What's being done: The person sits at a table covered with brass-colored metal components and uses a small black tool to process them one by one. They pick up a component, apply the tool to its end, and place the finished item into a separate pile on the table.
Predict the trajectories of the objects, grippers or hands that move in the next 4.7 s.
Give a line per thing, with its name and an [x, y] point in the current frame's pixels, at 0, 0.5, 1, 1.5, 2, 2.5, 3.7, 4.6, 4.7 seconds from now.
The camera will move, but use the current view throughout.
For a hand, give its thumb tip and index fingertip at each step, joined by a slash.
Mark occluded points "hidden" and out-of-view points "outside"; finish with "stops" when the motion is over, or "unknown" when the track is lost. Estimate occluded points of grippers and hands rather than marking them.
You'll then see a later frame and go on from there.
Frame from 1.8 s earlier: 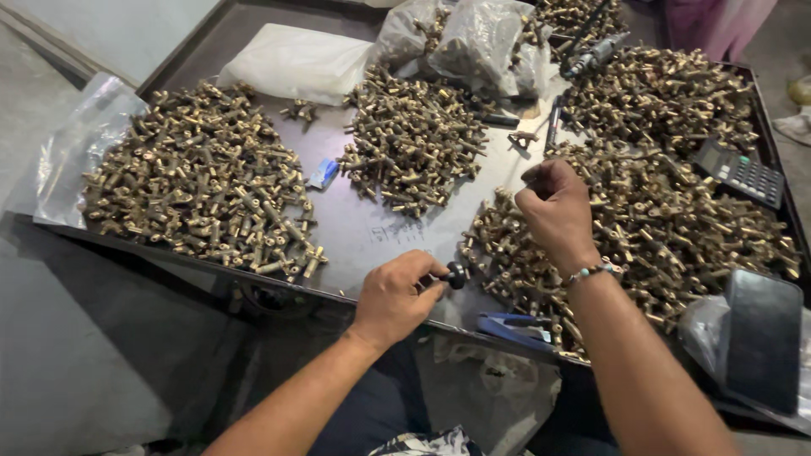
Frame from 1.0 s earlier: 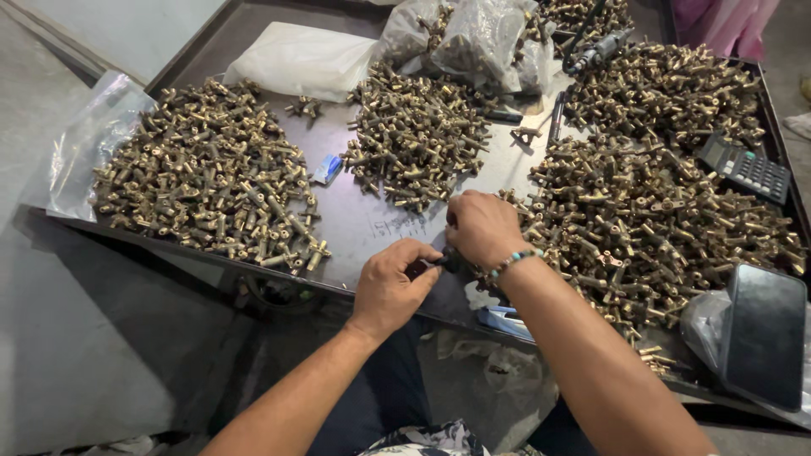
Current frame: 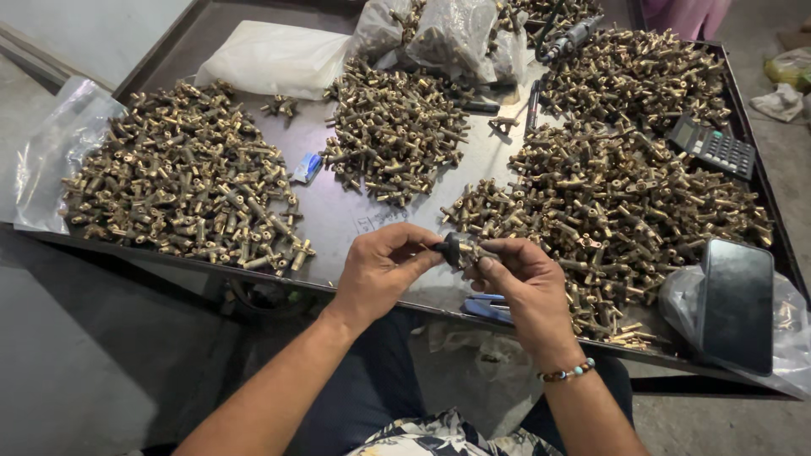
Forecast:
small black round-headed tool: [451, 250] [444, 269] [448, 269] [432, 260] [432, 258] [449, 237] [427, 250] [432, 246] [444, 249]
brass valve component: hidden hidden hidden [451, 204] [464, 192] [473, 237] [475, 234] hidden hidden
left hand: [438, 258]/[437, 244] [435, 265]/[440, 257] [435, 278]/[435, 263] [420, 269]/[416, 256] [419, 266]/[416, 255] [437, 246]/[435, 232] [417, 258]/[412, 246] [423, 255]/[421, 244] [432, 260]/[430, 249]
right hand: [487, 260]/[485, 247] [475, 283]/[474, 269] [482, 265]/[477, 270] [453, 211]/[446, 196] [458, 205]/[471, 191] [493, 238]/[482, 252] [478, 219]/[472, 247] [493, 234]/[484, 231] [494, 245]/[484, 240]

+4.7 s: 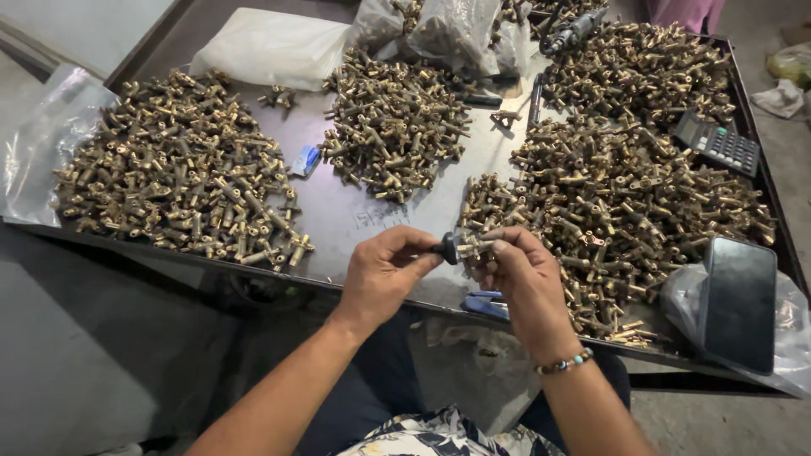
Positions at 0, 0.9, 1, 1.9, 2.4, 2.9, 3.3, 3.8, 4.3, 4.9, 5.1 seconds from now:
small black round-headed tool: [449, 248] [466, 272] [469, 276] [427, 257] [427, 248] [468, 249] [468, 260] [475, 275] [464, 271] [434, 258] [432, 261]
brass valve component: [476, 248] [484, 273] [485, 279] hidden hidden hidden hidden hidden hidden hidden hidden
brass valve component: hidden hidden hidden hidden [482, 189] [484, 256] [488, 263] [494, 276] [492, 268] hidden hidden
left hand: [436, 260]/[434, 249] [448, 278]/[452, 263] [447, 285]/[455, 276] [416, 265]/[414, 254] [417, 256]/[413, 242] [452, 256]/[455, 240] [453, 263]/[458, 249] [454, 281]/[460, 267] [443, 283]/[443, 270] [423, 268]/[416, 258] [423, 269]/[415, 260]
right hand: [499, 244]/[488, 239] [492, 276]/[486, 276] [497, 275]/[487, 278] [481, 184]/[459, 166] [469, 205]/[489, 196] [488, 271]/[482, 256] [490, 277]/[491, 257] [496, 283]/[489, 273] [516, 273]/[506, 263] [455, 213]/[438, 211] [467, 222]/[459, 218]

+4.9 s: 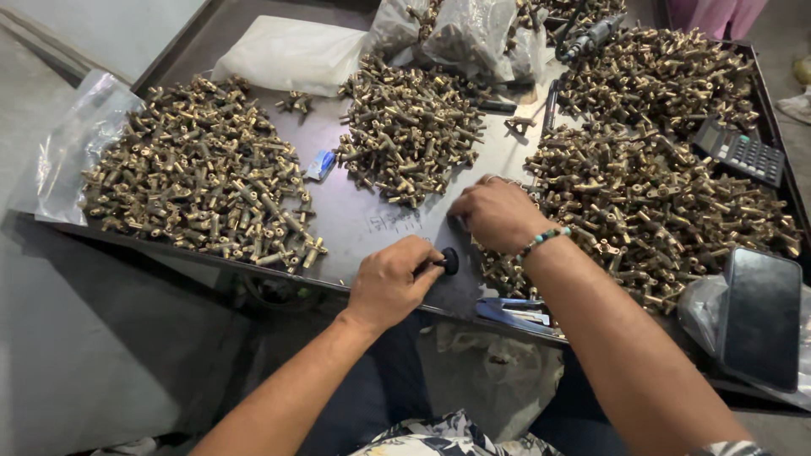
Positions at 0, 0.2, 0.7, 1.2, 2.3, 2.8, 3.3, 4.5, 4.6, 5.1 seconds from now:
small black round-headed tool: [449, 261] [447, 263] [461, 251] [475, 272] [454, 267] [459, 250] [470, 257] [447, 268] [449, 267] [449, 259]
brass valve component: hidden [473, 224] [485, 255] [494, 269] hidden hidden hidden hidden hidden hidden
brass valve component: hidden hidden hidden hidden [477, 245] [494, 247] [495, 261] hidden hidden hidden
left hand: [438, 270]/[431, 260] [437, 271]/[430, 262] [447, 260]/[445, 247] [463, 267]/[468, 265] [440, 275]/[437, 265] [446, 258]/[444, 246] [457, 262]/[459, 250] [432, 277]/[435, 262] [436, 277]/[435, 265] [438, 268]/[436, 255]
right hand: [471, 216]/[454, 214] [482, 226]/[475, 221] [494, 268]/[489, 257] [500, 287]/[497, 267] [470, 252]/[490, 246] [508, 249]/[499, 243] [507, 262]/[497, 256] [478, 176]/[494, 134] [483, 190]/[498, 171] [499, 208]/[506, 209]

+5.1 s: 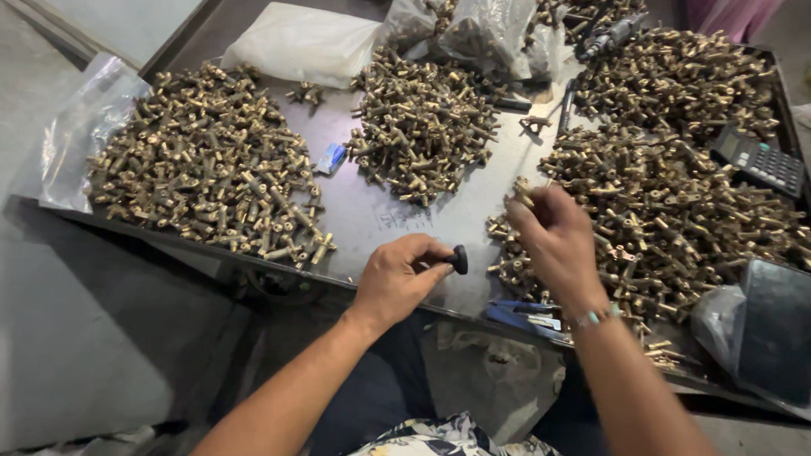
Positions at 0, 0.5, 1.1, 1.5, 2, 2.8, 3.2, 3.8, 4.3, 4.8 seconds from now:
small black round-headed tool: [459, 260] [491, 259] [482, 283] [479, 262] [470, 267] [478, 251] [505, 272] [508, 287] [465, 269] [467, 270]
brass valve component: [523, 194] [517, 266] [506, 283] [530, 267] hidden hidden hidden hidden hidden hidden
brass valve component: hidden hidden hidden hidden hidden [532, 244] [525, 273] [520, 290] hidden hidden
left hand: [447, 269]/[446, 255] [478, 267]/[477, 254] [469, 281]/[475, 273] [463, 271]/[465, 259] [458, 273]/[455, 265] [467, 261]/[465, 250] [485, 279]/[490, 265] [486, 295]/[492, 287] [447, 277]/[450, 266] [453, 279]/[450, 267]
right hand: [511, 209]/[517, 210] [527, 275]/[527, 261] [505, 297]/[507, 282] [532, 260]/[527, 262] [515, 182]/[538, 178] [547, 245]/[541, 241] [529, 279]/[525, 267] [532, 288]/[522, 289] [496, 169]/[520, 138] [498, 224]/[491, 201]

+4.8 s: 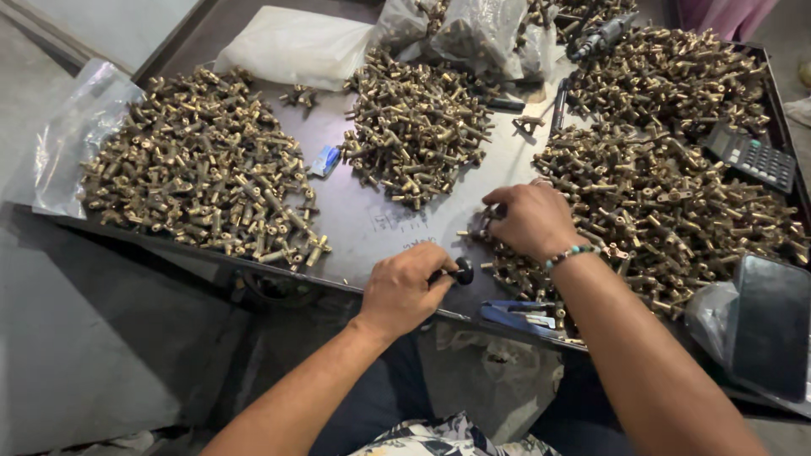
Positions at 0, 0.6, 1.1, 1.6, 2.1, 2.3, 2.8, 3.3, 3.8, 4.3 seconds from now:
small black round-headed tool: [463, 271] [472, 253] [479, 271] [476, 268] [489, 285] [480, 285] [489, 281] [477, 293] [495, 294] [448, 256]
brass valve component: [488, 215] [499, 255] [499, 269] [499, 277] [505, 287] [499, 285] [507, 288] [502, 298] [509, 301] [524, 236]
left hand: [449, 280]/[446, 268] [459, 259]/[458, 248] [466, 272]/[469, 262] [462, 272]/[464, 257] [468, 286]/[475, 272] [464, 284]/[468, 275] [473, 287]/[475, 273] [466, 277]/[472, 281] [469, 299]/[479, 287] [436, 265]/[434, 251]
right hand: [494, 224]/[487, 201] [511, 264]/[502, 250] [507, 283]/[501, 270] [518, 280]/[509, 275] [511, 287]/[504, 283] [503, 300]/[507, 288] [513, 290]/[505, 283] [503, 315]/[511, 296] [521, 300]/[509, 302] [538, 225]/[525, 217]

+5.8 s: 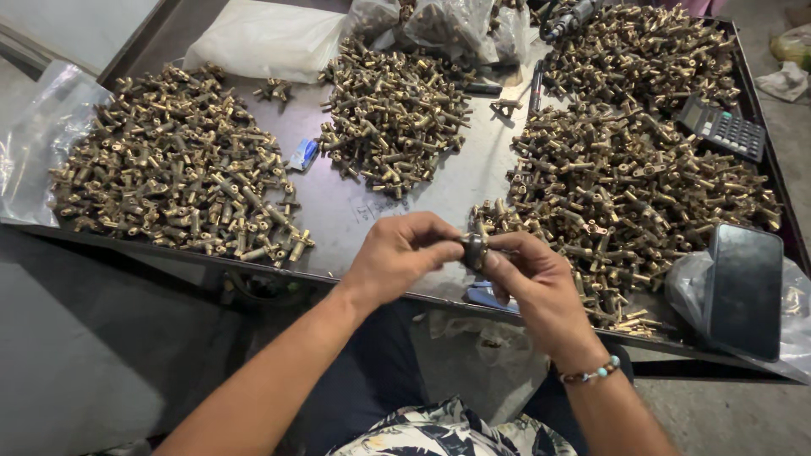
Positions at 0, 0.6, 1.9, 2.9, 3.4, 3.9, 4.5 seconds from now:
small black round-headed tool: [473, 251] [482, 264] [449, 257] [467, 244] [462, 257] [430, 236] [435, 249]
brass valve component: hidden hidden [478, 217] [485, 246] [480, 258] [462, 178] hidden
left hand: [456, 251]/[459, 244] [464, 275]/[463, 260] [442, 265]/[431, 258] [452, 254]/[455, 242] [448, 264]/[448, 252] [422, 247]/[414, 236] [426, 256]/[420, 246]
right hand: [492, 256]/[484, 252] [503, 260]/[492, 275] [480, 227]/[487, 210] [497, 257]/[491, 247] [485, 258]/[479, 252] [482, 191]/[482, 170] [463, 233]/[484, 226]

